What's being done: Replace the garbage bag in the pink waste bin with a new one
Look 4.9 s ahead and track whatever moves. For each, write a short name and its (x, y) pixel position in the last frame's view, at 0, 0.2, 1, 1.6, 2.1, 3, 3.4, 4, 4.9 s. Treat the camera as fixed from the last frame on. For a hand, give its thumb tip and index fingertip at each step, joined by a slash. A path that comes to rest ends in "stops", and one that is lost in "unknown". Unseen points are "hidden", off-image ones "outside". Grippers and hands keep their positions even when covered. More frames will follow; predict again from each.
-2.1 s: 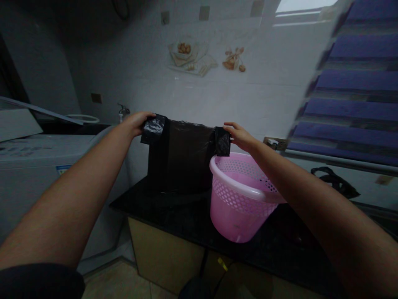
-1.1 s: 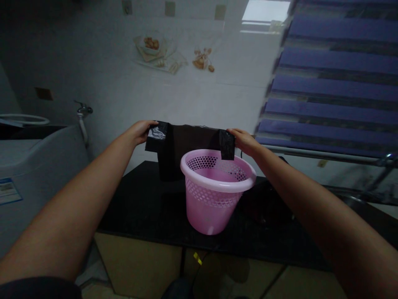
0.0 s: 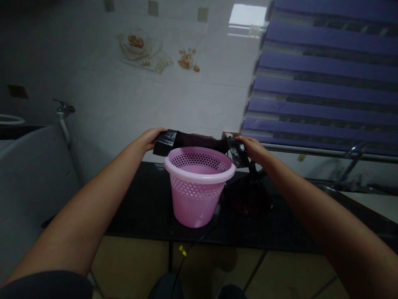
black plastic garbage bag: (198, 141) (198, 144) (199, 152) (198, 156) (199, 157) (199, 161) stops
left hand: (169, 132)/(171, 129) (169, 134)/(170, 134) (163, 147)/(166, 147) (160, 163)/(165, 160) (160, 170)/(162, 167) (157, 182)/(158, 178) (157, 187)/(154, 186) (159, 165)/(161, 171) (167, 170)/(171, 168)
right hand: (236, 137)/(233, 140) (237, 142)/(234, 144) (240, 165)/(238, 159) (242, 175)/(241, 165) (243, 181)/(243, 169) (243, 190)/(245, 180) (243, 194)/(244, 184) (243, 173)/(239, 177) (235, 175)/(235, 175)

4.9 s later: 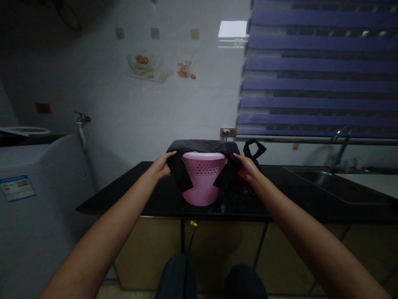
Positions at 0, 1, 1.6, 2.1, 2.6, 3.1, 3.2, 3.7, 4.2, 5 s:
black plastic garbage bag: (203, 146) (202, 150) (196, 151) (196, 151) (196, 152) (195, 152) (195, 153) (196, 155) (196, 156) (197, 158)
left hand: (177, 154)/(180, 152) (173, 163)/(175, 161) (169, 162)/(172, 159) (170, 164)/(174, 162) (169, 165)/(172, 162) (168, 163)/(172, 163) (168, 163)/(171, 163) (166, 163)/(170, 164) (164, 163)/(169, 163) (166, 169)/(167, 168)
right hand: (232, 154)/(231, 154) (240, 155)/(240, 153) (208, 158)/(208, 154) (210, 159)/(208, 157) (212, 157)/(209, 156) (214, 155)/(212, 156) (215, 155)/(212, 156) (220, 156)/(217, 156) (224, 157)/(221, 157) (229, 161)/(223, 155)

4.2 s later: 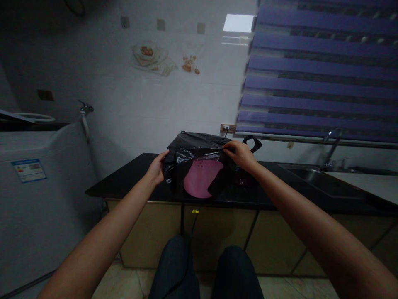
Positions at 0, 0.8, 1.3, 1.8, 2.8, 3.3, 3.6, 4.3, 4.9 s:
black plastic garbage bag: (199, 147) (200, 149) (202, 149) (203, 149) (204, 151) (207, 154) (207, 153) (209, 156) (210, 158)
left hand: (170, 152)/(174, 152) (172, 158)/(172, 157) (172, 158)/(172, 156) (172, 159)/(172, 157) (171, 160)/(172, 159) (173, 162)/(173, 161) (173, 164)/(172, 163) (176, 167)/(175, 165) (175, 168)/(175, 166)
right hand: (224, 150)/(222, 149) (228, 153)/(224, 148) (232, 155)/(228, 148) (234, 156)/(230, 150) (239, 153)/(235, 148) (241, 149)/(237, 144) (243, 148)/(237, 144) (248, 147)/(243, 145) (251, 146)/(246, 144)

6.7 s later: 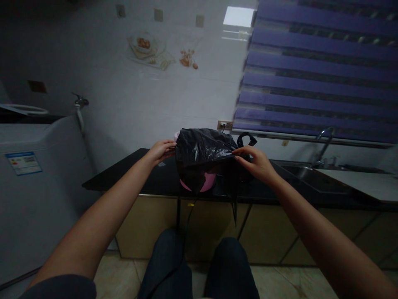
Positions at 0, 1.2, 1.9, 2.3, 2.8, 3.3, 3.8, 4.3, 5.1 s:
left hand: (176, 145)/(176, 143) (176, 147)/(175, 146) (177, 148)/(176, 146) (176, 149)/(175, 147) (176, 150)/(174, 148) (177, 150)/(175, 148) stops
right hand: (235, 156)/(232, 154) (218, 146)/(214, 143) (217, 144)/(215, 145) (217, 144)/(216, 145) (220, 142)/(219, 142) (224, 140)/(222, 140) (227, 140)/(226, 140) (230, 140)/(230, 141) (235, 140)/(234, 141)

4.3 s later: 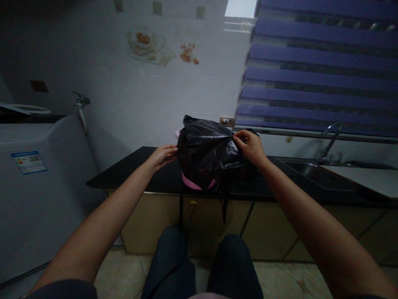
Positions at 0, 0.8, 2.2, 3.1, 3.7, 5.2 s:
right hand: (233, 137)/(232, 137) (239, 136)/(237, 138) (245, 138)/(244, 139) (250, 138)/(248, 139) (252, 138)/(251, 139) (256, 139)/(255, 140)

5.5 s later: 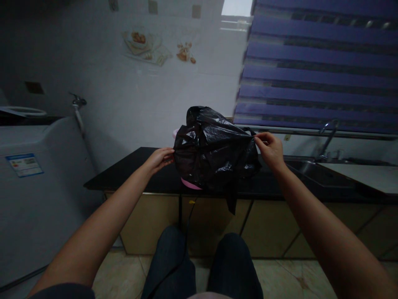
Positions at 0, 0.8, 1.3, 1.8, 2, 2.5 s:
left hand: (175, 152)/(174, 150) (175, 152)/(174, 150) (174, 146)/(173, 146) (177, 136)/(178, 137) (179, 133)/(179, 135) (182, 134)/(181, 135)
right hand: (254, 138)/(253, 138) (254, 139)/(254, 139) (251, 144)/(251, 145) (249, 150)/(248, 151) (248, 152)/(247, 152) (246, 156)/(245, 156)

